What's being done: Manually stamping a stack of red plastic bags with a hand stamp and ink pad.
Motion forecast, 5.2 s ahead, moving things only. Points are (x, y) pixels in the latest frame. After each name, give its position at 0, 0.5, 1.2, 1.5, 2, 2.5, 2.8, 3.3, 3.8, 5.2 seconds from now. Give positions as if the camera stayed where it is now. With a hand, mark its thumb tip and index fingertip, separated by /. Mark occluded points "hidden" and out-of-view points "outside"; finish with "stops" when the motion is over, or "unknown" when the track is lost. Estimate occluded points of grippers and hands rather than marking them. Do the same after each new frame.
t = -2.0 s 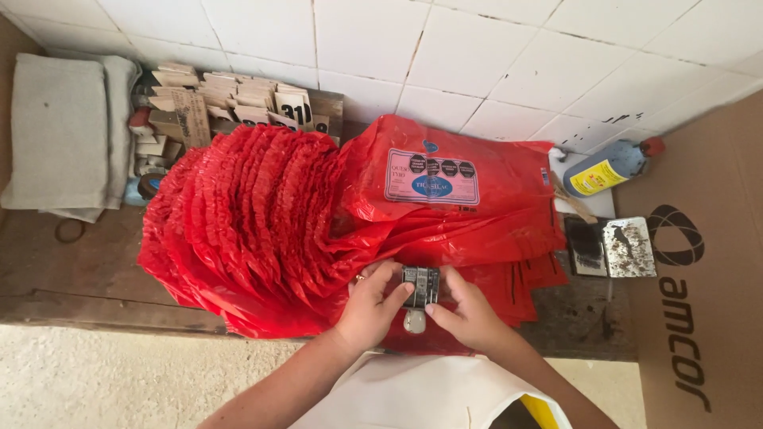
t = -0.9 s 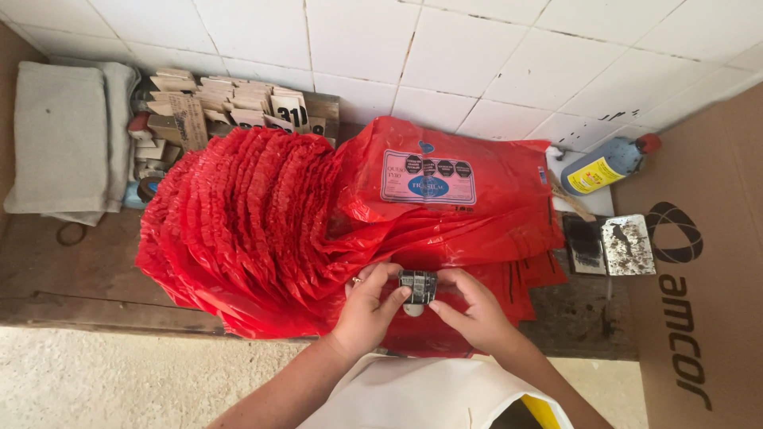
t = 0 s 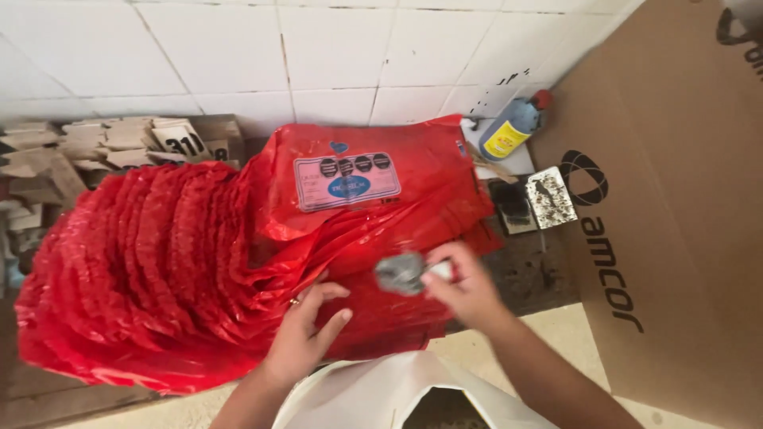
metal hand stamp with red and white handle: (414, 273) (543, 188) (525, 181) (463, 219) (338, 277) (387, 279) (349, 291) (398, 254) (545, 186) (350, 267)
left hand: (345, 313)/(345, 296) (307, 310)/(337, 284) (314, 313)/(320, 275) (309, 306)/(319, 275) (313, 290)/(320, 284) (317, 276)/(320, 279) (317, 277)/(318, 267) (313, 272)/(312, 270) (307, 318)/(309, 292) (309, 313)/(311, 298)
right hand: (426, 278)/(433, 264) (545, 193)/(555, 170) (528, 179)/(536, 158) (482, 213)/(489, 186) (339, 286)/(342, 255) (396, 281)/(408, 244) (352, 301)/(361, 267) (409, 256)/(421, 223) (554, 187)/(569, 164) (353, 270)/(355, 238)

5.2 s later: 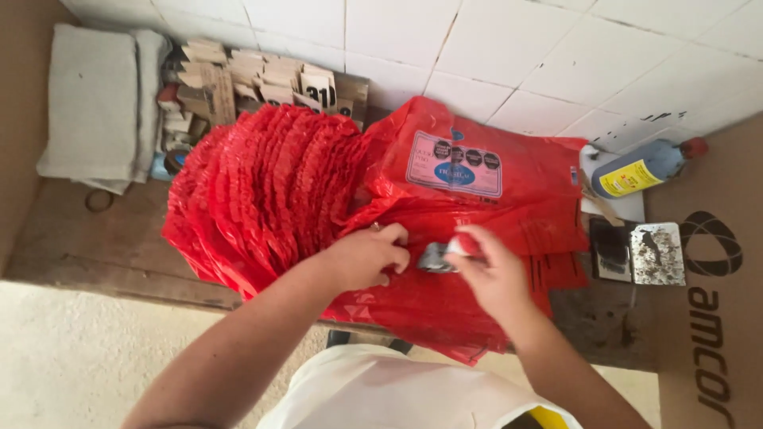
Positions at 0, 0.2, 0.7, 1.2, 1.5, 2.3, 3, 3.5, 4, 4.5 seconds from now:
metal hand stamp with red and white handle: (447, 254) (504, 248) (440, 277) (504, 259) (479, 275) (638, 230) (638, 228) (661, 219) (431, 262) (496, 253)
left hand: (388, 283)/(394, 270) (388, 281)/(403, 270) (405, 252)/(400, 247) (401, 278)/(399, 269) (402, 255)/(403, 253) (395, 292)/(403, 265) (404, 272)/(403, 265) (405, 249)/(399, 251) (391, 253)/(398, 248) (392, 267)/(394, 252)
right hand: (448, 257)/(461, 228) (519, 246)/(541, 219) (438, 288)/(454, 263) (520, 261)/(540, 234) (487, 281)/(506, 250) (649, 233)/(679, 215) (644, 228)/(666, 210) (674, 220)/(701, 206) (428, 270)/(440, 242) (512, 254)/(531, 223)

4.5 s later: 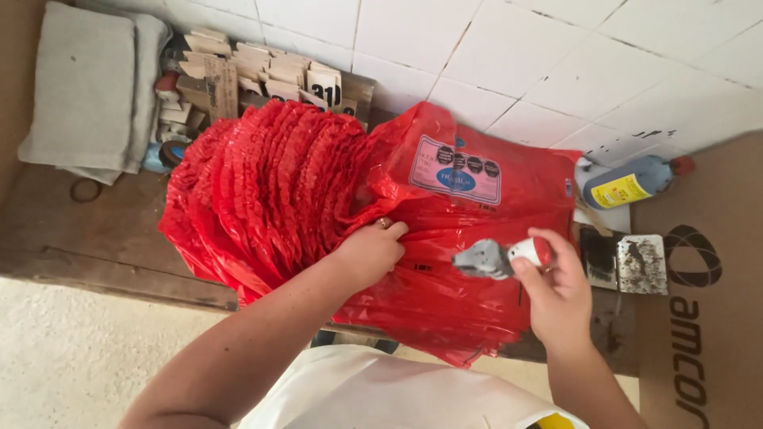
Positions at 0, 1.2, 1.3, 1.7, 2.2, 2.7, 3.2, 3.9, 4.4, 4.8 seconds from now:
metal hand stamp with red and white handle: (501, 257) (633, 235) (630, 234) (649, 231) (435, 270) (518, 267) (452, 297) (507, 272) (436, 268) (519, 275)
left hand: (390, 268)/(393, 253) (391, 267)/(391, 261) (392, 266)/(392, 260) (397, 253)/(392, 262) (393, 247)/(390, 253) (384, 277)/(389, 271) (384, 255)/(387, 260) (399, 280)/(393, 270) (396, 295)/(399, 279) (398, 284)/(394, 281)
right hand: (517, 259)/(535, 229) (640, 235)/(663, 222) (635, 232)/(658, 219) (659, 229)/(680, 221) (434, 282)/(447, 256) (537, 274)/(557, 247) (460, 307)/(472, 277) (527, 276)/(545, 249) (436, 275)/(448, 246) (539, 278)/(553, 255)

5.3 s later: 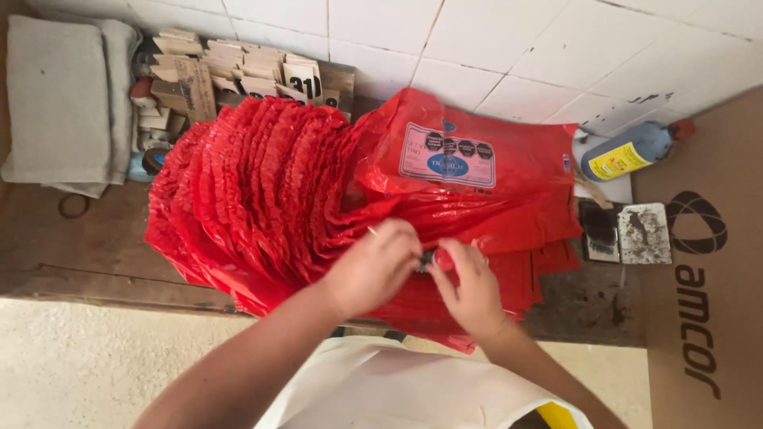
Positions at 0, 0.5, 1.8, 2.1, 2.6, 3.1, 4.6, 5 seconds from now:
metal hand stamp with red and white handle: (434, 260) (619, 217) (653, 209) (468, 267) (465, 235) (472, 275) (634, 211) (632, 208)
left hand: (419, 261)/(417, 253) (397, 287)/(403, 271) (391, 253)/(388, 245) (393, 238)/(386, 231) (382, 270)/(400, 247) (382, 255)/(389, 261) (380, 276)/(391, 255) (382, 276)/(391, 257)
right hand: (428, 267)/(439, 239) (636, 223)/(663, 201) (656, 205)/(685, 194) (469, 276)/(482, 242) (478, 239)/(493, 208) (481, 284)/(496, 254) (641, 214)/(651, 193) (641, 213)/(649, 194)

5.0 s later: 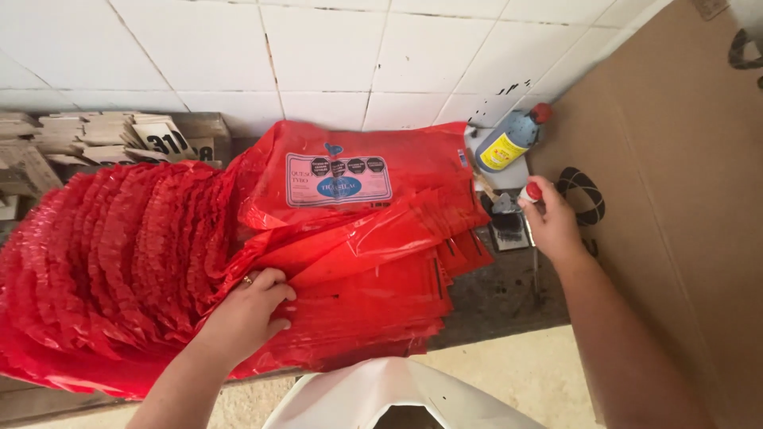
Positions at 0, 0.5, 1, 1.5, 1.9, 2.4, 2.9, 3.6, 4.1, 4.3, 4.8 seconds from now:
metal hand stamp with red and white handle: (516, 198) (525, 213) (523, 205) (317, 301) (338, 262) (306, 304) (445, 234) (529, 211) (511, 216) (393, 297) (354, 310)
left hand: (285, 322)/(292, 300) (285, 319)/(290, 304) (295, 296)/(291, 297) (281, 281)/(276, 286) (284, 295)/(293, 286) (274, 288)/(277, 285) (268, 287)/(281, 273) (270, 321)/(280, 299) (278, 298)/(269, 308) (270, 297)/(267, 304) (271, 297)/(277, 295)
right hand: (524, 201)/(529, 182) (532, 216)/(538, 194) (530, 205)/(542, 183) (323, 311)/(327, 277) (349, 264)/(358, 228) (309, 315)/(315, 283) (457, 241)/(473, 212) (533, 215)/(545, 191) (528, 217)/(543, 199) (408, 295)/(410, 264) (369, 298)/(370, 272)

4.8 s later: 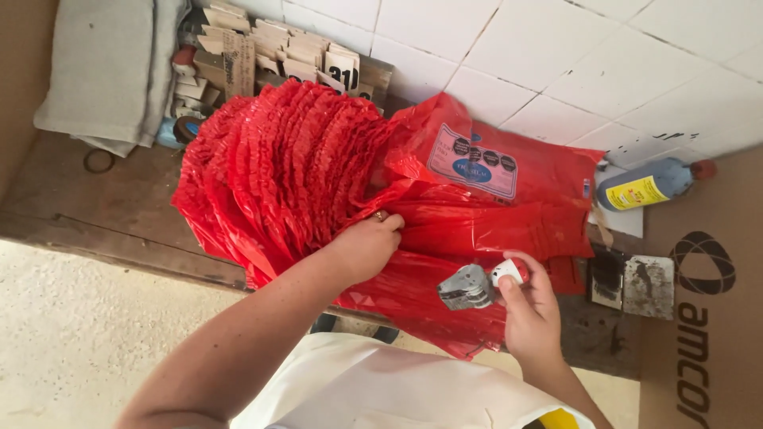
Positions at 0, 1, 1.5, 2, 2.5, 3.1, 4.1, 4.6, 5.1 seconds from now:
metal hand stamp with red and white handle: (482, 285) (509, 247) (443, 269) (522, 247) (661, 268) (642, 257) (498, 235) (470, 295) (428, 272)
left hand: (387, 247)/(390, 247) (399, 269)/(396, 258) (397, 235)/(397, 237) (388, 288)/(400, 260) (402, 265)/(404, 257) (396, 241)/(392, 237) (380, 269)/(385, 250) (386, 243)/(390, 238) (385, 245)/(387, 239)
right hand: (503, 278)/(508, 256) (528, 252)/(547, 227) (446, 281)/(459, 259) (537, 251)/(557, 225) (671, 272)/(698, 255) (653, 259)/(675, 243) (513, 237)/(532, 211) (498, 292)/(502, 282) (442, 286)/(458, 264)

